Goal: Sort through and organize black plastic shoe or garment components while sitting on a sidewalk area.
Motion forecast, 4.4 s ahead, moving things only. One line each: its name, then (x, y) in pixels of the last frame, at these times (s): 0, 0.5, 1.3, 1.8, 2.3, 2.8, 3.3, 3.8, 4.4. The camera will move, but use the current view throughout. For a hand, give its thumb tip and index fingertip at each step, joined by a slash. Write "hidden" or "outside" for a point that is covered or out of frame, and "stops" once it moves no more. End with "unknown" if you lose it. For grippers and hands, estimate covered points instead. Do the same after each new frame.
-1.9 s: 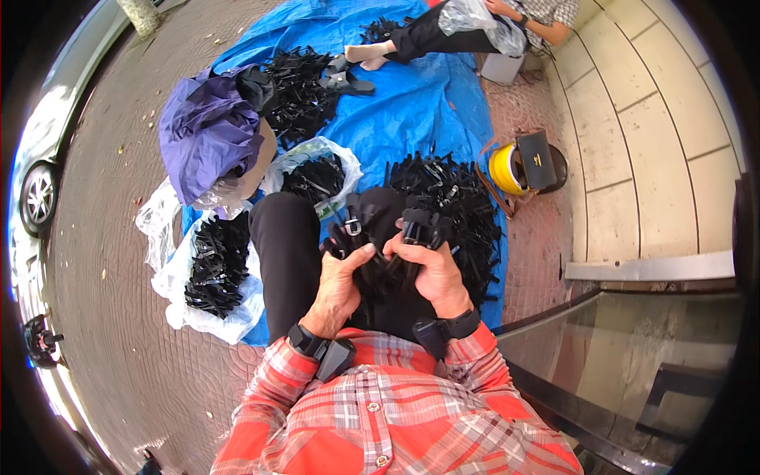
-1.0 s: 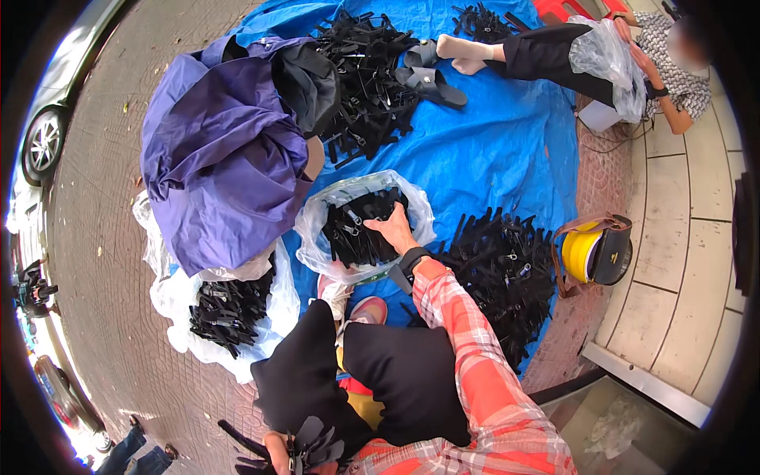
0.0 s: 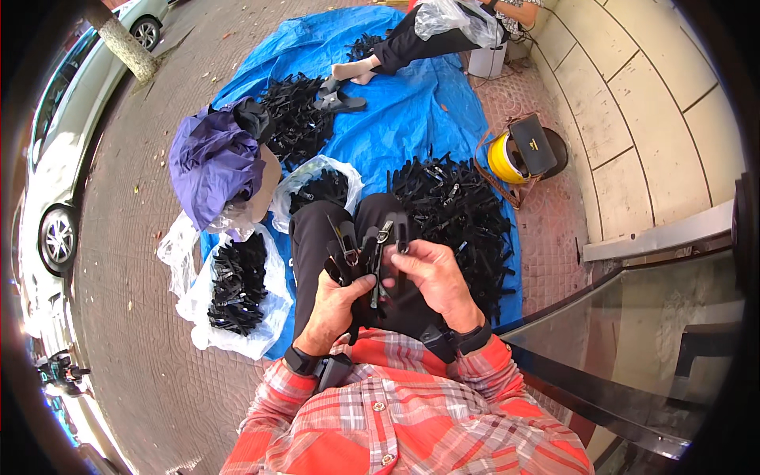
bundle of black buckle straps: (362, 261) (340, 270) (338, 276) (328, 273) (334, 274) (339, 275) (338, 278) (342, 274) (346, 282)
left hand: (376, 277)/(376, 254) (357, 289)/(351, 263) (349, 291)/(341, 256) (342, 289)/(341, 258) (347, 290)/(349, 259) (349, 285)/(353, 258) (349, 278)/(352, 267) (357, 281)/(357, 270) (354, 283)/(363, 274)
right hand: (399, 256)/(392, 252) (378, 250)/(380, 253) (369, 261)/(374, 257) (425, 217)/(414, 226) (383, 253)/(370, 252) (368, 257)/(368, 264) (382, 243)/(375, 252) (371, 256)/(374, 252) (394, 240)/(391, 244)

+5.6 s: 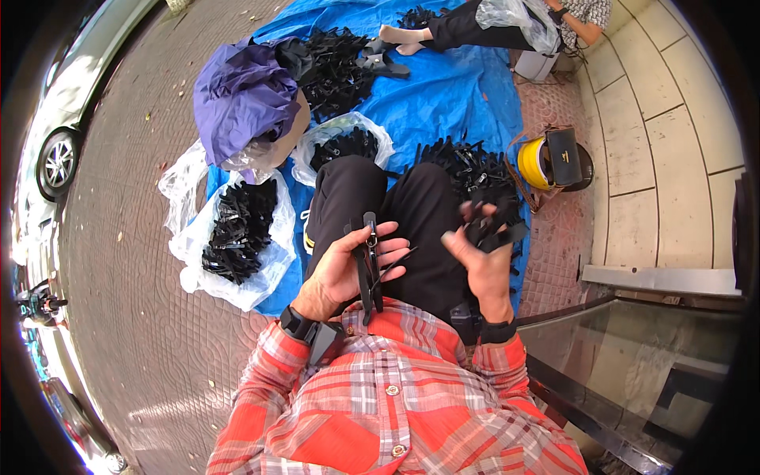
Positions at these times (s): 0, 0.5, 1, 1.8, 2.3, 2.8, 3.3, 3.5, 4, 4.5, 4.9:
bundle of black buckle straps: (370, 261) (399, 278) (400, 239) (380, 224) (377, 112) (324, 168) hidden hidden hidden hidden hidden
tangled handful of black buckle straps: hidden hidden hidden hidden hidden hidden hidden hidden (454, 210) (522, 238) (532, 253)
left hand: (367, 226)/(394, 226) (365, 228)/(387, 223) (379, 245)/(392, 236) (346, 204)/(391, 208) (275, 244)/(260, 216) (262, 234)/(258, 223) (280, 204)/(273, 197) (276, 209)/(274, 199) (316, 190)/(323, 181) (485, 212)/(477, 205) (507, 257)/(521, 200)
right hand: (450, 236)/(462, 213) (415, 278)/(417, 268) (402, 243)/(409, 221) (367, 246)/(383, 207) (366, 118)/(372, 111) (315, 180)/(330, 156) (467, 222)/(470, 212) (460, 230)/(484, 217) (456, 218)/(463, 208) (540, 232)/(546, 229) (544, 235)/(545, 218)

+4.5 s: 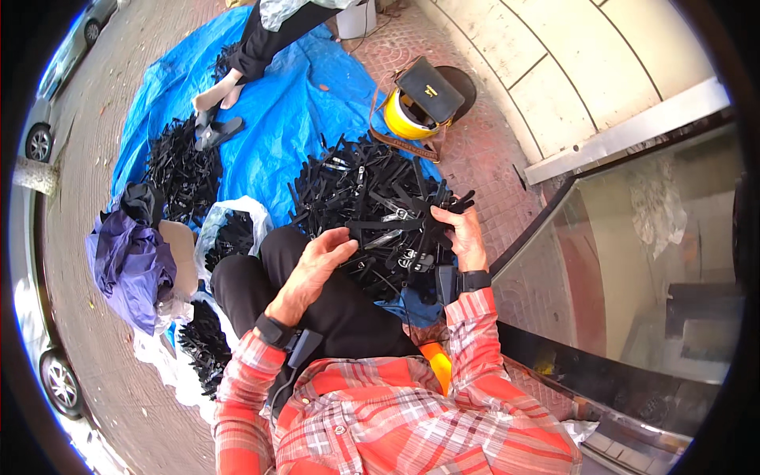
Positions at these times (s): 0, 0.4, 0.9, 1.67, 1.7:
tangled handful of black buckle straps: (418, 228) (424, 255) (373, 240) (347, 252) (347, 252)
left hand: (353, 243)/(349, 232) (401, 274)/(382, 203) (382, 238)/(385, 234) (368, 244)/(347, 232) (366, 245)/(346, 233)
right hand: (433, 209)/(439, 201) (422, 235)/(416, 211) (399, 179)/(405, 176) (430, 236)/(415, 240) (429, 235)/(411, 239)

